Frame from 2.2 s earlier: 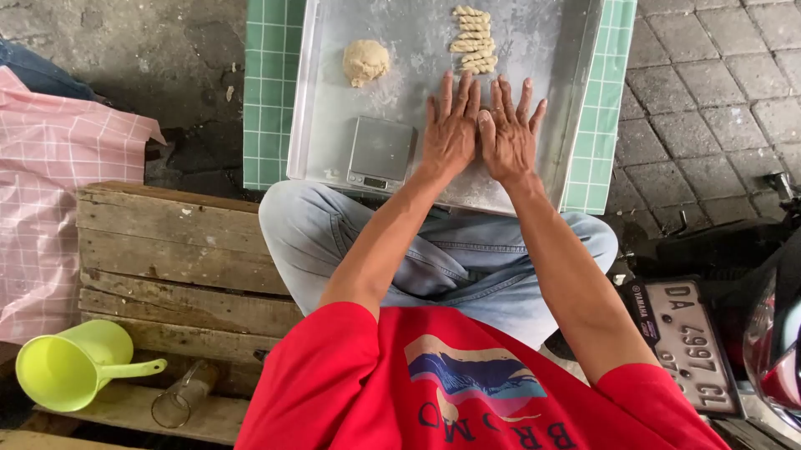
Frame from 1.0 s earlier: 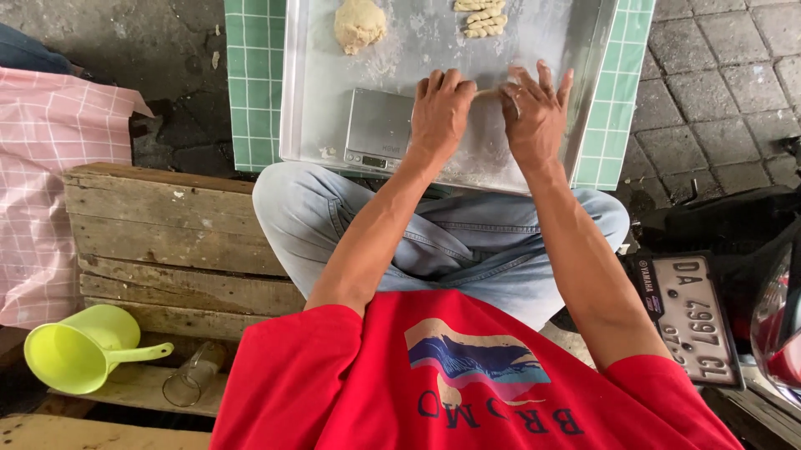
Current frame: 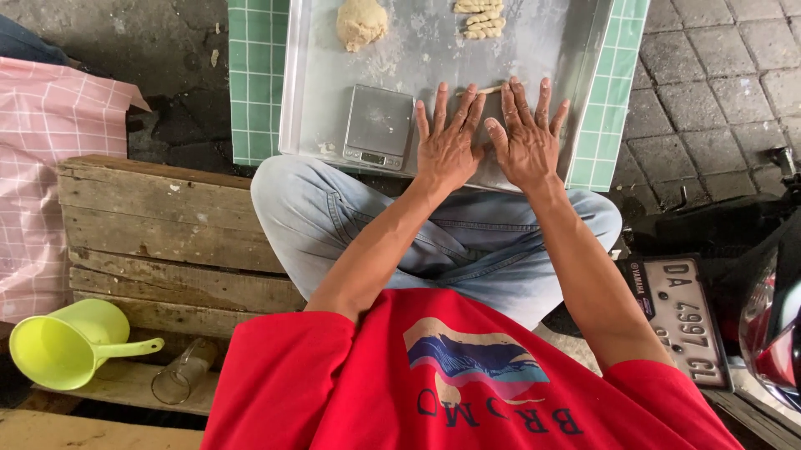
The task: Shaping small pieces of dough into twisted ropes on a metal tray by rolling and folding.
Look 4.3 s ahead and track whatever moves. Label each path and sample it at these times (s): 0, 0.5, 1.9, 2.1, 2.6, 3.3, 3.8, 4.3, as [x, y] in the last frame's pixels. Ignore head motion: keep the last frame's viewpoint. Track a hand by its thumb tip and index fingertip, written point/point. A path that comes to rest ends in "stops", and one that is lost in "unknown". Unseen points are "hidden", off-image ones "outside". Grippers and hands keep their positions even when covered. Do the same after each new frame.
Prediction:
thin dough rope: [489, 90] [496, 111] hidden hidden [491, 88] [501, 109] [496, 111] [500, 124]
left hand: [483, 147]/[478, 95] [487, 155]/[483, 106] [491, 94]/[494, 57] [490, 108]/[497, 67] [481, 133]/[471, 89] [492, 149]/[491, 104] [497, 158]/[488, 115] [488, 149]/[489, 109]
right hand: [489, 125]/[507, 86] [492, 146]/[511, 107] [490, 80]/[509, 46] [489, 104]/[510, 69] [498, 135]/[522, 95] [497, 148]/[523, 110] [498, 158]/[525, 123] [492, 147]/[515, 115]

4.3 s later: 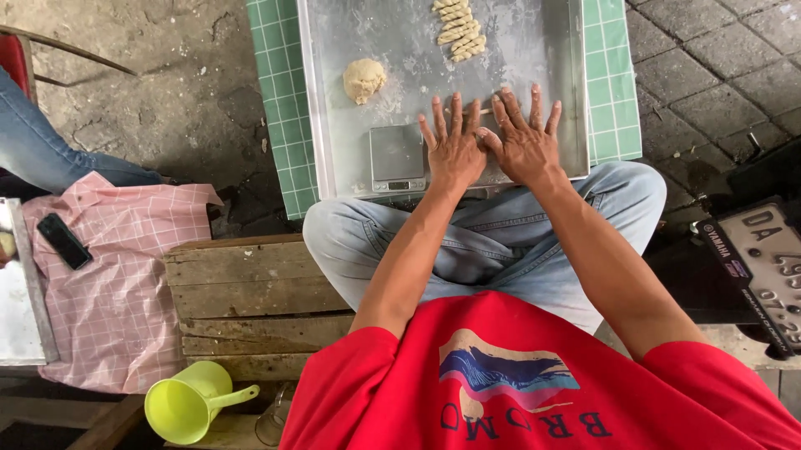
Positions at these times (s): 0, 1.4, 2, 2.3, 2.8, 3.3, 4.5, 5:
thin dough rope: [486, 111] [487, 122] [509, 114] [477, 94] [444, 59] [442, 49] [447, 52] [452, 35]
left hand: [484, 137]/[474, 102] [449, 140]/[452, 122] [488, 118]/[481, 119] [473, 95]/[475, 97] [445, 72]/[440, 46] [435, 56]/[436, 40] [427, 48]/[427, 41] [432, 35]/[435, 84]
right hand: [481, 133]/[497, 99] [515, 139]/[510, 126] [520, 119]/[521, 113] [491, 89]/[485, 99] [458, 55]/[454, 58] [454, 54]/[455, 54] [464, 44]/[457, 49] [464, 37]/[465, 34]

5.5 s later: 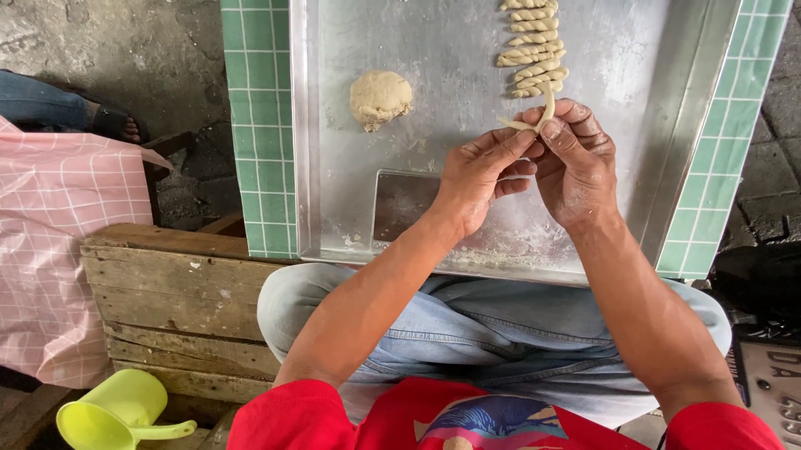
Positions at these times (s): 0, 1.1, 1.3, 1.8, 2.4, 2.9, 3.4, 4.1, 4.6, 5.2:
thin dough rope: [539, 120] [531, 114] [523, 112] [515, 113] [523, 113] [516, 117] stops
left hand: [528, 134]/[529, 140] [522, 125]/[521, 114] [520, 126]/[500, 113] [520, 125]/[511, 121] [518, 120]/[515, 112] [512, 119]/[491, 105] [508, 111]/[502, 91] [513, 110]/[502, 94] [512, 112]/[503, 98] [514, 109]/[512, 100]
right hand: [550, 127]/[554, 111] [531, 130]/[533, 122] [530, 132]/[530, 124] [523, 136]/[534, 115] [527, 132]/[535, 120] [515, 139]/[526, 123] stops

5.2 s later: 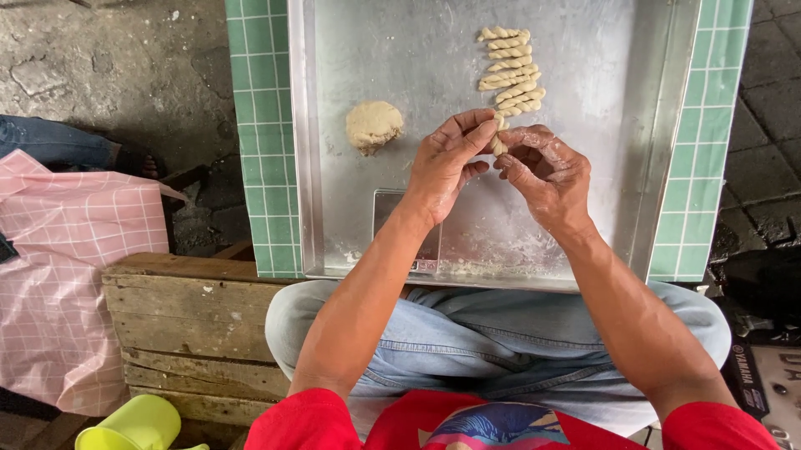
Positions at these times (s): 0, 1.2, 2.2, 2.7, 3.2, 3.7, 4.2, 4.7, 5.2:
thin dough rope: [498, 136] [499, 133] [500, 135] [502, 134] [499, 135] [507, 137] [506, 138] [511, 135] [519, 134]
right hand: [499, 160]/[505, 136] [504, 158]/[506, 139] [504, 153]/[508, 127] [507, 152]/[509, 129] [506, 152]/[503, 120] [520, 154]/[507, 125] [527, 148]/[512, 129] [540, 135]/[528, 127] [552, 136]/[549, 125]

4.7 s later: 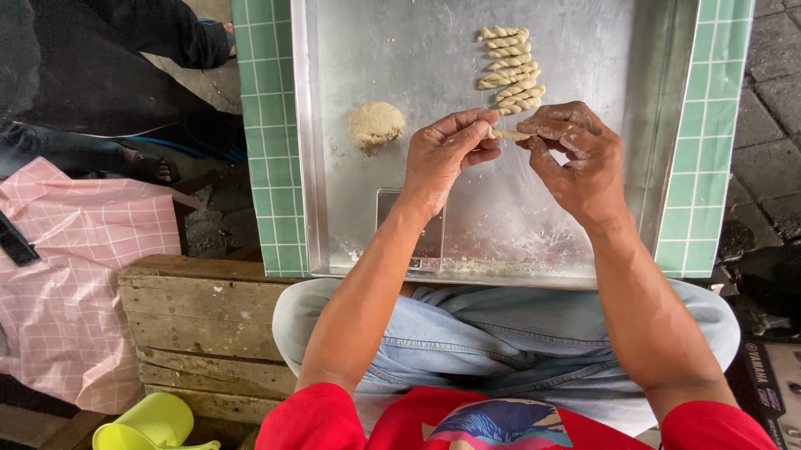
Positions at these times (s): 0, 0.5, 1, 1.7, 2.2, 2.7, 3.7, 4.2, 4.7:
thin dough rope: [508, 134] [518, 133] [527, 126] [525, 116] [514, 118] stops
large dough ball: [376, 126] [376, 126] [376, 126] [376, 126] [376, 126] [392, 124] [494, 150] [397, 114] [379, 121]
small dough piece: hidden hidden hidden hidden hidden hidden hidden [462, 181] [405, 219]
left hand: [485, 125]/[492, 118] [494, 134]/[495, 127] [508, 145]/[515, 128] [507, 124]/[508, 114] [412, 150]/[391, 97] [374, 126]/[381, 111] [507, 181]/[511, 135] [394, 129]/[398, 100] [389, 135]/[373, 126]
right hand: [536, 133]/[524, 125] [550, 134]/[547, 123] [551, 126]/[550, 115] [543, 124]/[547, 107] [559, 122]/[564, 96] [514, 132]/[517, 115] [521, 154]/[524, 133] [471, 185]/[464, 170] [445, 219]/[443, 206]

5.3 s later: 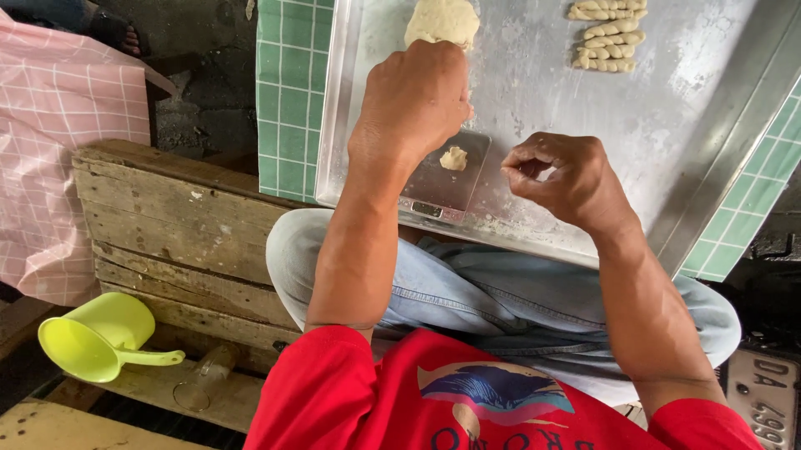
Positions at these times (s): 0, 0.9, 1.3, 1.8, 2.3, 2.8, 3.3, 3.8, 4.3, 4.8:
small dough piece: [453, 159] [559, 103] [583, 94] [587, 103] [598, 88] [603, 93] [599, 98] [590, 100] [610, 87] hidden
left hand: [448, 103]/[436, 106] [542, 116]/[541, 111] [579, 103]/[579, 75] [577, 90]/[572, 93] [585, 85]/[587, 73] [593, 82]/[592, 76] [592, 79]/[593, 84] [587, 77]/[579, 90] [602, 82]/[592, 73] [616, 89]/[605, 95]
right hand: [511, 174]/[508, 168] [559, 109]/[562, 104] [577, 105]/[582, 95] [583, 117]/[598, 83] [585, 101]/[607, 89] [601, 103]/[610, 92] [585, 109]/[605, 82] [586, 109]/[602, 86] [596, 103]/[614, 85] [582, 101]/[608, 90]

